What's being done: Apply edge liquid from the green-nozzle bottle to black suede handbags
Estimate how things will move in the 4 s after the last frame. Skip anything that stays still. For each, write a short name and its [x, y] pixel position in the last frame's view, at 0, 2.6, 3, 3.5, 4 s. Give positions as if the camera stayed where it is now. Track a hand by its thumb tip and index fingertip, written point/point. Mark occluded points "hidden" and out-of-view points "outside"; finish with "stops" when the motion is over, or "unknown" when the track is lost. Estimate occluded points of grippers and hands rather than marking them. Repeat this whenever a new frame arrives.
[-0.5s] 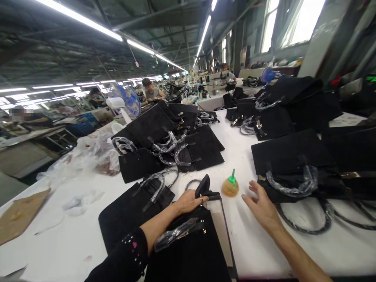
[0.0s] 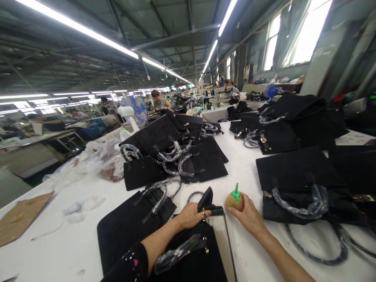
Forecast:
amber squeeze bottle with green nozzle: [234, 202] [263, 224] [251, 215] [250, 216] [245, 210]
black suede handbag with beige side: [197, 251] [198, 276] [199, 268] [199, 268] [199, 273]
right hand: [231, 207]/[237, 194] [258, 225]/[262, 215] [248, 216]/[250, 212] [244, 213]/[249, 216] [241, 208]/[246, 211]

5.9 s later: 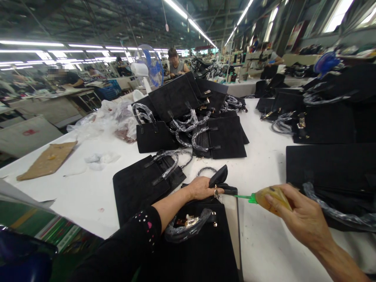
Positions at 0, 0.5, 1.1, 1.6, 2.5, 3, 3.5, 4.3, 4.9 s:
amber squeeze bottle with green nozzle: [271, 199] [277, 211] [278, 217] [277, 217] [280, 231] [285, 248] [290, 267] [294, 277] [280, 235]
black suede handbag with beige side: [200, 240] [198, 241] [197, 243] [195, 243] [192, 245] [193, 246] [193, 247] [193, 247] [196, 240]
left hand: [223, 192]/[216, 194] [223, 191]/[216, 194] [223, 191]/[215, 194] [223, 191]/[215, 194] [222, 192]/[215, 194] [223, 191]/[215, 193] [223, 192]/[214, 194] [223, 194]/[216, 193] [221, 200]/[220, 192]
right hand: [270, 197]/[270, 196] [271, 205]/[270, 206] [272, 210]/[270, 210] [277, 218]/[272, 212] [279, 231]/[275, 223] [281, 243]/[276, 235] [283, 258]/[277, 249] [287, 268]/[282, 261] [278, 232]/[274, 227]

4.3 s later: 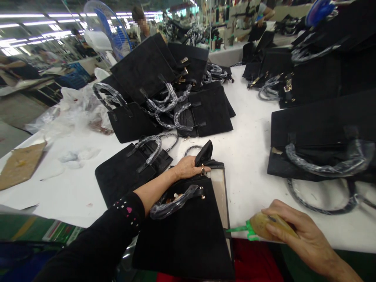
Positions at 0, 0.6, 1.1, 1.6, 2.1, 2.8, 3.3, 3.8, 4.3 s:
amber squeeze bottle with green nozzle: [271, 227] [261, 196] [271, 201] [268, 191] [264, 186] [258, 179] [256, 178] [262, 181] [260, 181]
black suede handbag with beige side: [184, 221] [186, 215] [182, 205] [187, 201] [184, 195] stops
left hand: [209, 170]/[203, 171] [207, 175]/[207, 169] [199, 161]/[204, 152] [199, 178]/[211, 170] [201, 172]/[201, 164] [198, 160]/[204, 160] [199, 159]/[200, 161] [202, 160]/[202, 160] [198, 160]/[201, 162]
right hand: [266, 221]/[261, 217] [259, 194]/[256, 190] [270, 198]/[266, 193] [265, 190]/[261, 182] [263, 183]/[260, 180] [259, 173]/[261, 180] [254, 176]/[254, 179] [257, 177]/[256, 177] [261, 179]/[260, 181]

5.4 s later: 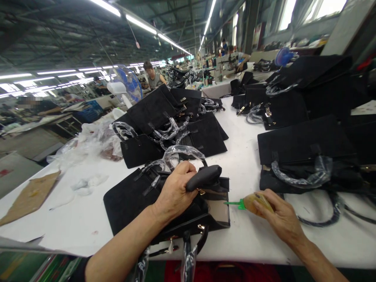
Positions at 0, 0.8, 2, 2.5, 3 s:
amber squeeze bottle with green nozzle: [257, 205] [259, 212] [261, 208] [270, 230] [268, 243]
black suede handbag with beige side: [188, 214] [187, 217] [187, 230] hidden hidden
left hand: [194, 184]/[198, 189] [197, 190]/[201, 196] [190, 215]/[199, 216] unknown
right hand: [255, 201]/[254, 198] [257, 209]/[256, 210] [260, 205]/[256, 204] [266, 224]/[267, 230] [267, 239]/[265, 241]

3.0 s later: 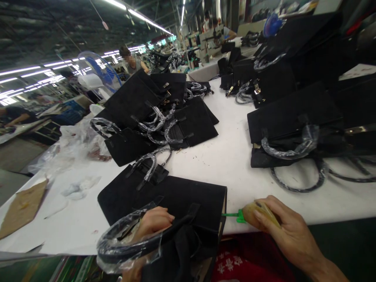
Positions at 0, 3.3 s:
amber squeeze bottle with green nozzle: [259, 215] [262, 226]
right hand: [257, 212]/[256, 214] [259, 222]/[259, 227]

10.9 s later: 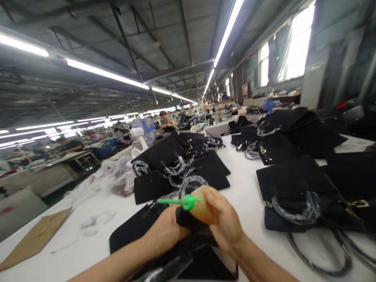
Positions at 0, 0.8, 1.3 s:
amber squeeze bottle with green nozzle: [203, 205] [237, 235] hidden
black suede handbag with beige side: [191, 252] [199, 245] [195, 231]
left hand: [189, 235]/[194, 226] [199, 237]/[193, 218] [194, 213]/[193, 213]
right hand: [209, 192]/[204, 196] [237, 216]/[230, 214] unknown

